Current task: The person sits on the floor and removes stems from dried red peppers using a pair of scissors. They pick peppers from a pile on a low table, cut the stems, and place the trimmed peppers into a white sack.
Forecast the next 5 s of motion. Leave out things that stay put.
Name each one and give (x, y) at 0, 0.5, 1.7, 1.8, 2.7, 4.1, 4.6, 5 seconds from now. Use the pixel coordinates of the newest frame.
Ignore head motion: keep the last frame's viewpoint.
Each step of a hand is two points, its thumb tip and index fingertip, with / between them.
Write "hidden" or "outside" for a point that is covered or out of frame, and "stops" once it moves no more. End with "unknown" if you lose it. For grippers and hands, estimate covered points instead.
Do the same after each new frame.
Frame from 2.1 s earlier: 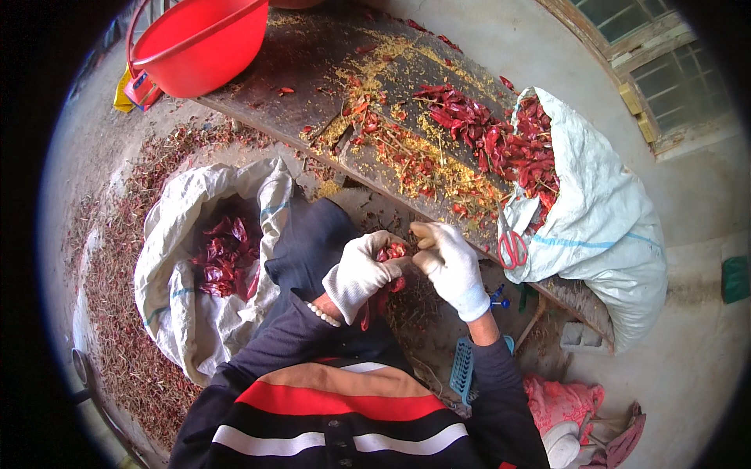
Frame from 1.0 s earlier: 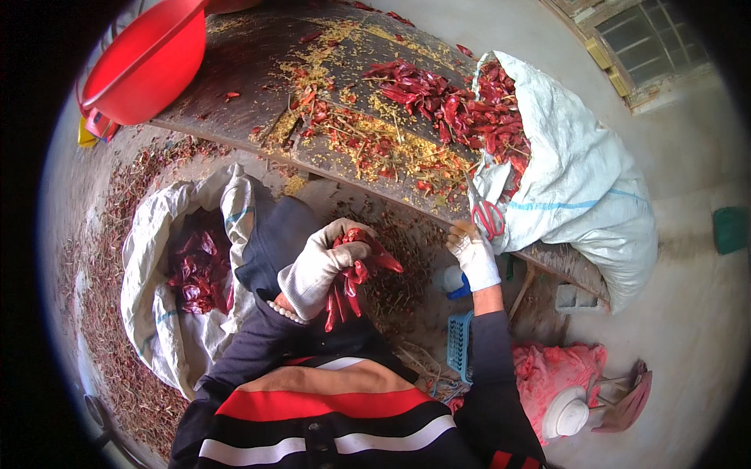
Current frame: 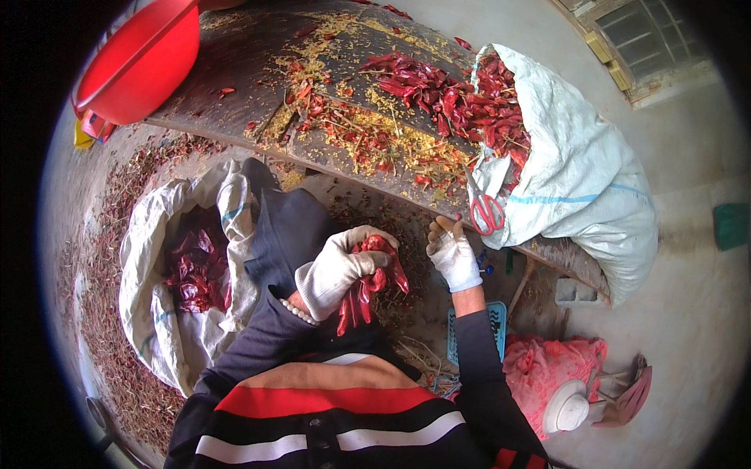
red-handled scissors: (482, 204) (478, 200) (424, 260) (422, 260) (427, 259) (408, 266) (481, 185) (483, 190)
bunch of dried red peppers: (370, 274) (349, 272) (353, 260) (351, 261) (359, 263) (355, 256) (345, 263) (348, 261)
left hand: (385, 260)/(391, 249) (361, 255)/(369, 247) (363, 266)/(361, 250) (362, 265)/(360, 249) (366, 258)/(364, 245) (361, 249)/(359, 239) (357, 239)/(358, 237) (361, 243)/(362, 241)
right hand: (463, 224)/(441, 220) (481, 209)/(492, 199) (434, 278)/(448, 250) (435, 280)/(448, 251) (444, 267)/(454, 250) (406, 276)/(409, 281) (480, 185)/(487, 181) (444, 131)/(441, 124)

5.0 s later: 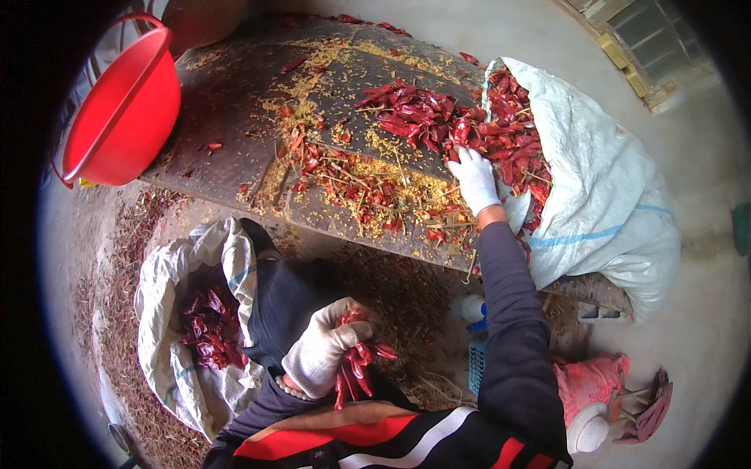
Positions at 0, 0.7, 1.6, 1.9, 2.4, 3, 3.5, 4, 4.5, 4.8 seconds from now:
bunch of dried red peppers: (357, 349) (363, 342) (349, 358) (358, 351) (374, 346) (369, 349) (369, 346) (360, 344) stops
dried red pepper: (453, 154) (420, 243) (359, 323) (357, 326) hidden hidden hidden hidden hidden hidden
long dried red pepper: hidden hidden hidden hidden hidden hidden (472, 132) (432, 206) (348, 312) (356, 313)
left hand: (368, 331)/(370, 326) (376, 319)/(375, 314) (364, 342)/(373, 325) (372, 331)/(375, 324) (379, 337)/(379, 332) (379, 338)/(379, 340) (384, 340)/(382, 338) (370, 321)/(370, 316) (365, 315)/(368, 306) (365, 321)/(372, 302)
right hand: (456, 169)/(453, 161) (421, 229)/(408, 207) (375, 318)/(364, 288) (371, 321)/(363, 303) (398, 281)/(394, 287) (456, 156)/(463, 158) (459, 134)/(471, 134) (439, 191)/(438, 185) (370, 316)/(367, 304) (378, 318)/(358, 278)

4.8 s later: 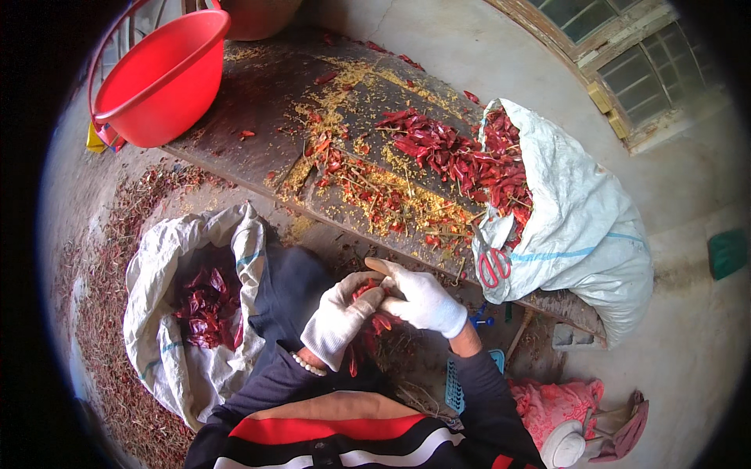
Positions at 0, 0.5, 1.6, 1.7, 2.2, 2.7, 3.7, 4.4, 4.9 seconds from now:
bunch of dried red peppers: (368, 317) (377, 323) (370, 305) (372, 302) (369, 305) (368, 309) (375, 315) (364, 320) (372, 319)
long dried red pepper: (368, 290) (403, 315) (396, 297) (392, 295) hidden hidden hidden hidden hidden
crinkled dried red pepper: hidden hidden (397, 232) (383, 262) (370, 286) (367, 299) (377, 300) (375, 293) (378, 293)
left hand: (377, 295)/(382, 282) (383, 307)/(389, 299) (374, 291)/(374, 281) (375, 290)/(373, 271) (390, 303)/(383, 279) (383, 311)/(379, 294) (379, 320)/(380, 303) (379, 321)/(382, 304) (385, 323)/(384, 299)
right hand: (385, 298)/(373, 261) (445, 169)/(445, 158) (416, 237)/(422, 229) (403, 267)/(410, 260) (393, 302)/(388, 289) (381, 295)/(379, 281) (399, 280)/(388, 291) (420, 303)/(426, 304) (416, 302)/(416, 296)

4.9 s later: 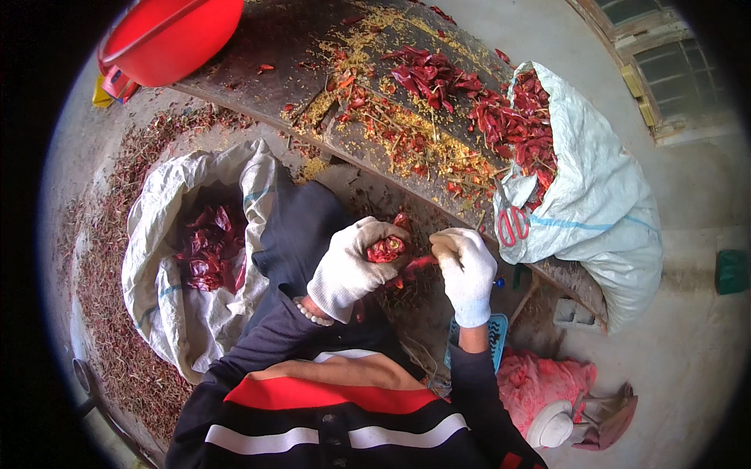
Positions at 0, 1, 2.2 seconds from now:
left hand: (401, 266)/(402, 240) (402, 266)/(406, 247) (399, 246)/(402, 238)
right hand: (436, 246)/(437, 239) (428, 187)/(430, 189) (445, 177)/(437, 176)

